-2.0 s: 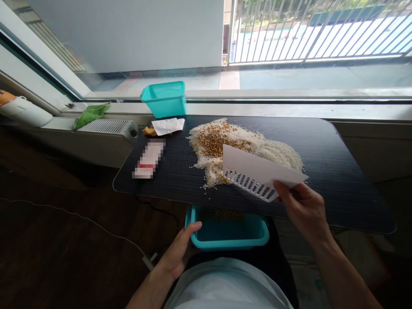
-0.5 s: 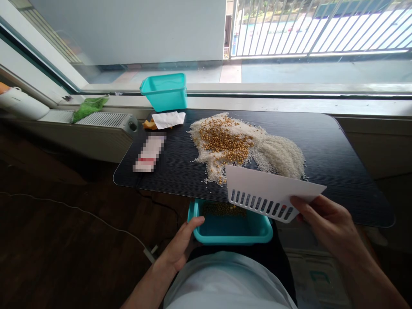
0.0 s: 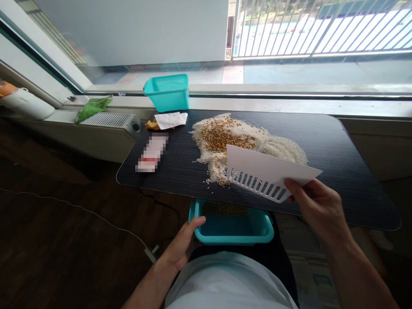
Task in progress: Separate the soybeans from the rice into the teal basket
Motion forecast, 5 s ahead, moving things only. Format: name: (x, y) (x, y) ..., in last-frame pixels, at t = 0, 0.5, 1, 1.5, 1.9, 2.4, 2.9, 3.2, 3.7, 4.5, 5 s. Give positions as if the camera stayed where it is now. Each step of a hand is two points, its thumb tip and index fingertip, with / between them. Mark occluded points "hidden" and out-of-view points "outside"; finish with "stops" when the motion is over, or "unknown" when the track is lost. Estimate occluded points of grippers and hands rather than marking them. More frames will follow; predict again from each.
white slotted plastic scraper: (265, 173) (261, 175) (260, 177) (264, 180) (259, 181) (247, 183) (266, 176) (261, 168) (257, 172) (261, 189) (246, 174)
teal plastic basket: (231, 222) (230, 223) (231, 222) (230, 222) (229, 222) (221, 219) stops
small heap of soybeans and rice: (218, 169) (217, 169) (216, 169) (216, 170) (214, 169) (217, 169) (219, 168) (217, 168) (215, 169) (215, 170) (210, 166)
left hand: (206, 216)/(208, 220) (206, 216)/(207, 220) (205, 215)/(208, 216) (205, 215)/(208, 215) (204, 215)/(207, 215) (198, 213)/(200, 214) (197, 213)/(201, 213) (198, 213)/(201, 214) (200, 213)/(202, 213) (199, 213)/(202, 213) (196, 214)/(200, 213)
right hand: (281, 180)/(284, 184) (280, 180)/(283, 182) (279, 181)/(281, 183) (282, 186)/(285, 187) (278, 185)/(278, 186) (267, 186)/(266, 186) (280, 185)/(283, 186) (277, 177)/(279, 180) (270, 177)/(274, 179) (280, 194)/(281, 193) (262, 182)/(265, 184)

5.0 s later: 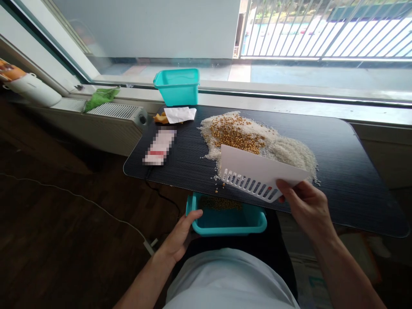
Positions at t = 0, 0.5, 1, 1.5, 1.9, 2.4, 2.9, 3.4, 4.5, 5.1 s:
white slotted plastic scraper: (256, 173) (250, 181) (241, 182) (289, 172) (318, 160) (281, 155) (276, 162) (319, 181) (276, 194) (212, 145)
teal plastic basket: (227, 215) (224, 215) (223, 215) (225, 216) (237, 219) (244, 221) (252, 225) (260, 227) (249, 224) (239, 221)
small heap of soybeans and rice: (218, 163) (222, 163) (226, 164) (230, 164) (231, 165) stops
left hand: (203, 209)/(205, 209) (201, 208)/(203, 208) (198, 208)/(201, 208) (203, 207)/(206, 208) (213, 208)/(215, 211) (220, 209)/(220, 211) (224, 211)/(226, 213) (232, 211)/(232, 215) (222, 211)/(224, 212) (212, 211)/(215, 212)
right hand: (273, 182)/(275, 184) (268, 188)/(270, 188) (258, 189)/(260, 191) (301, 184)/(304, 188) (328, 173)/(329, 176) (292, 166)/(295, 171) (289, 171)/(292, 175) (337, 196)/(340, 194) (301, 200)/(296, 199) (231, 142)/(229, 144)

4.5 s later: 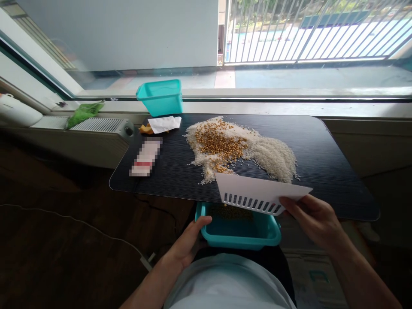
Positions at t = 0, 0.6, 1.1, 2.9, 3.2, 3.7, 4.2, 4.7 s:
white slotted plastic scraper: (259, 192) (196, 151) (180, 159) (219, 161) (219, 154) (265, 145) (319, 186) (308, 196)
teal plastic basket: (238, 225) (229, 223) (224, 222) (233, 221) (230, 219) (235, 220) (256, 229) (257, 229)
small heap of soybeans and rice: (214, 170) (214, 170) (214, 170) (222, 170) stops
left hand: (211, 215)/(214, 216) (202, 216)/(206, 217) (197, 214)/(200, 219) (208, 208)/(210, 208) (206, 206)/(207, 207) (211, 205)/(213, 209) (228, 210)/(228, 214) (230, 210)/(230, 214)
right hand: (280, 196)/(278, 195) (213, 147)/(212, 148) (196, 148)/(195, 150) (235, 154)/(232, 154) (238, 151)/(235, 151) (282, 156)/(281, 157) (338, 207)/(339, 207) (331, 215)/(327, 211)

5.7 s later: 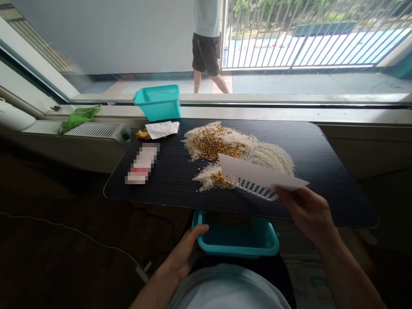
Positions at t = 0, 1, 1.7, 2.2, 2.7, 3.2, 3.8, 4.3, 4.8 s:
white slotted plastic scraper: (257, 177) (264, 182) (261, 186) (217, 200) (267, 189) (252, 191) (278, 194) (281, 192) (279, 197)
teal plastic basket: (236, 234) (230, 232) (214, 228) (195, 226) (228, 233) (225, 232) (228, 233) stops
small heap of soybeans and rice: (214, 177) (214, 178) (209, 177) (213, 178) (212, 178) (206, 178) (216, 178) stops
left hand: (209, 223)/(210, 224) (205, 223)/(205, 227) (188, 219)/(192, 220) (170, 222)/(178, 222) (201, 224)/(204, 228) stops
right hand: (276, 188)/(275, 188) (284, 193)/(285, 196) (276, 200)/(276, 197) (239, 207)/(235, 205) (284, 200)/(283, 198) (269, 202)/(268, 204) (295, 202)/(294, 199) (297, 203)/(298, 200) (297, 209)/(295, 205)

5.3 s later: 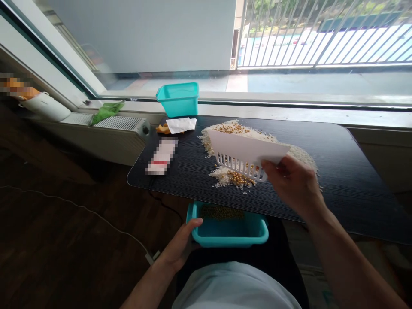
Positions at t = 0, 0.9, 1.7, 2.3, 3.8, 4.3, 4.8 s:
white slotted plastic scraper: (245, 154) (199, 178) (256, 149) (241, 145) (206, 150) (180, 192) (304, 188)
teal plastic basket: (228, 225) (197, 218) (213, 221) (207, 218) (184, 213) (184, 215) (240, 233)
left hand: (202, 216)/(206, 220) (174, 214)/(179, 218) (189, 215)/(193, 216) (186, 213)/(188, 218) (162, 207)/(166, 211) (162, 213)/(167, 216) (211, 222)/(214, 226)
right hand: (264, 162)/(262, 168) (221, 179)/(221, 187) (270, 154)/(271, 160) (256, 150)/(256, 157) (221, 156)/(224, 163) (206, 190)/(200, 194) (322, 208)/(323, 199)

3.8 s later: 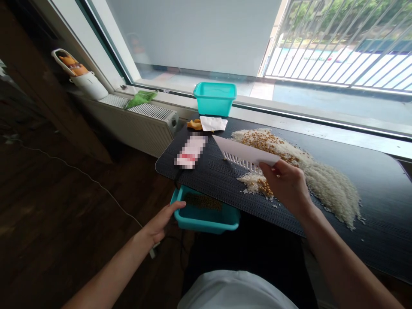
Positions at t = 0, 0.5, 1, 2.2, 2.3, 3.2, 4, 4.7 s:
white slotted plastic scraper: (245, 154) (217, 191) (345, 216) (341, 216) (340, 214) (327, 213) (318, 219) (325, 221)
teal plastic basket: (205, 212) (206, 214) (263, 247) (274, 251) (274, 251) (276, 251) (270, 248) (264, 243)
left hand: (186, 201)/(187, 205) (187, 207)/(188, 211) (235, 228)/(234, 232) (245, 229)/(245, 233) (246, 230)/(245, 233) (248, 230)/(247, 232) (244, 228)/(243, 227) (238, 225)/(238, 226)
right hand: (262, 164)/(262, 172) (245, 195)/(237, 197) (368, 244)/(368, 234) (374, 240)/(366, 233) (372, 239)/(364, 233) (362, 233)/(352, 230) (354, 239)/(343, 239) (358, 241)/(346, 233)

